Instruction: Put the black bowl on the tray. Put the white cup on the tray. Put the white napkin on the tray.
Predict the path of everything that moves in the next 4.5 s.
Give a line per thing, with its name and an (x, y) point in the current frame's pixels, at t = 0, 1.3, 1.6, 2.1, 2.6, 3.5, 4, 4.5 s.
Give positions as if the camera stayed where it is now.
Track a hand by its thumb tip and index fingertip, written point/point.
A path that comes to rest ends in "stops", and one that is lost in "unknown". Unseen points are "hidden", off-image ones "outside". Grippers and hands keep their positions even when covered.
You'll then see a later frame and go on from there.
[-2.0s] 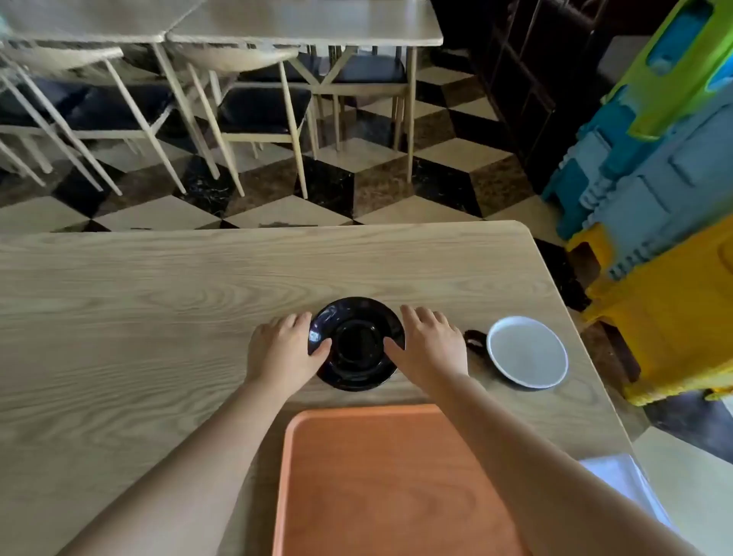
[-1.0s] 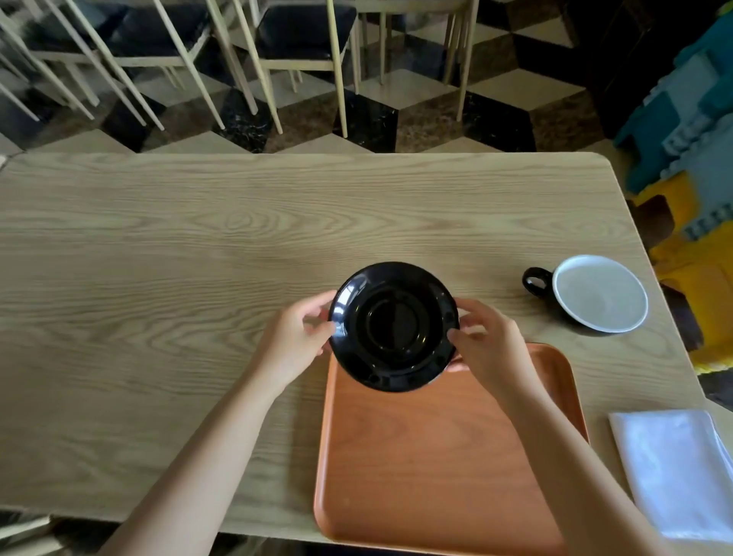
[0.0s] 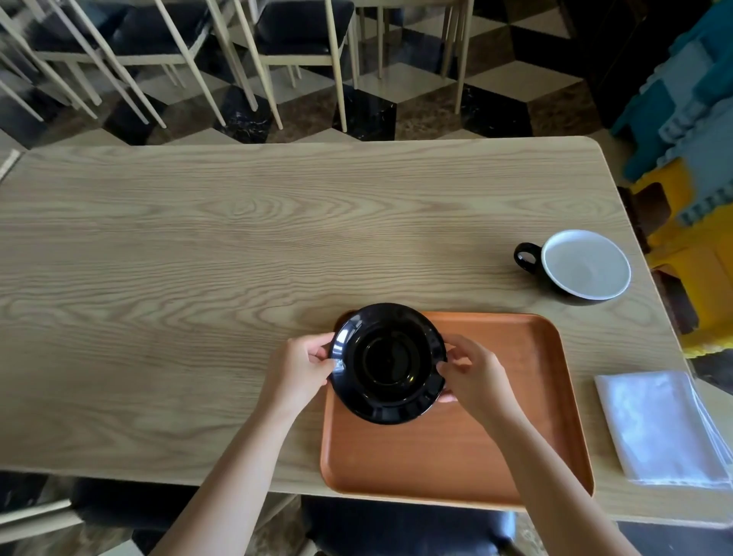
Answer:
white cup with black handle: (583, 266) (577, 267) (572, 271) (538, 338) (531, 334) (541, 336) stops
folded white napkin: (662, 428) (662, 428) (662, 428) (662, 428) (662, 428) (662, 428) (671, 433) (642, 450)
left hand: (335, 360)/(337, 330) (546, 286)/(544, 253) (532, 303)/(533, 269) (517, 369)/(499, 335) (510, 364)/(494, 334) (631, 510)/(631, 451) (653, 450)/(629, 405) (594, 444)/(595, 418)
right hand: (446, 366)/(429, 336) (585, 304)/(606, 278) (584, 321)/(602, 284) (556, 397)/(568, 347) (552, 394)/(564, 345) (668, 473)/(687, 423) (709, 467)/(692, 438) (678, 470)/(670, 442)

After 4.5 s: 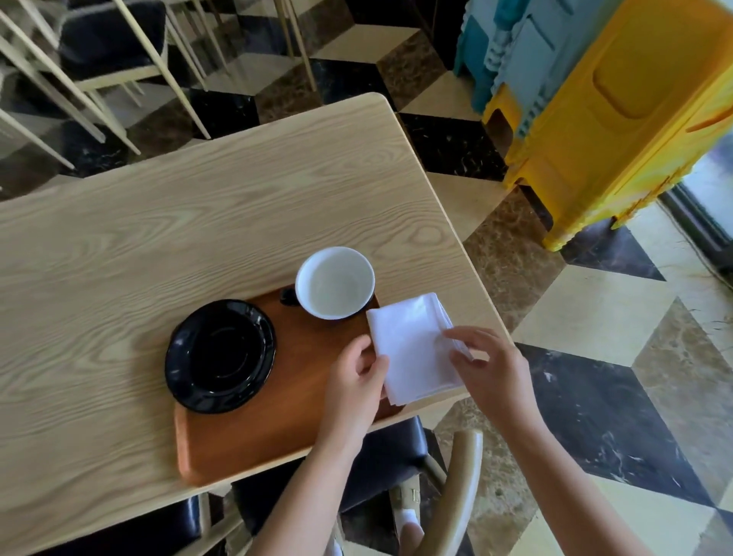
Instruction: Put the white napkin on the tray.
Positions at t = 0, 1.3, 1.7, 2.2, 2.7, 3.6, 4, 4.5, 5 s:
black shallow bowl: (220, 355) (220, 355) (220, 355) (218, 355) (218, 378) stops
white cup with black handle: (334, 283) (334, 283) (334, 283) (334, 283) (334, 283) (334, 285) (335, 284) (314, 297) (311, 298)
folded white napkin: (417, 347) (349, 375) (339, 376) (346, 376) stops
left hand: (386, 357)/(386, 336) (343, 414)/(335, 373) (298, 409)/(293, 369) (198, 444)/(203, 408) (194, 474)/(198, 433) (300, 295)/(281, 284) (308, 289)/(299, 294) (279, 304)/(280, 290) (303, 374)/(298, 341)
right hand: (454, 351)/(442, 332) (382, 401)/(370, 367) (324, 384)/(320, 363) (280, 387)/(271, 368) (281, 414)/(270, 395) (364, 286)/(368, 249) (370, 278)/(364, 257) (355, 291)/(339, 274) (373, 355)/(366, 317)

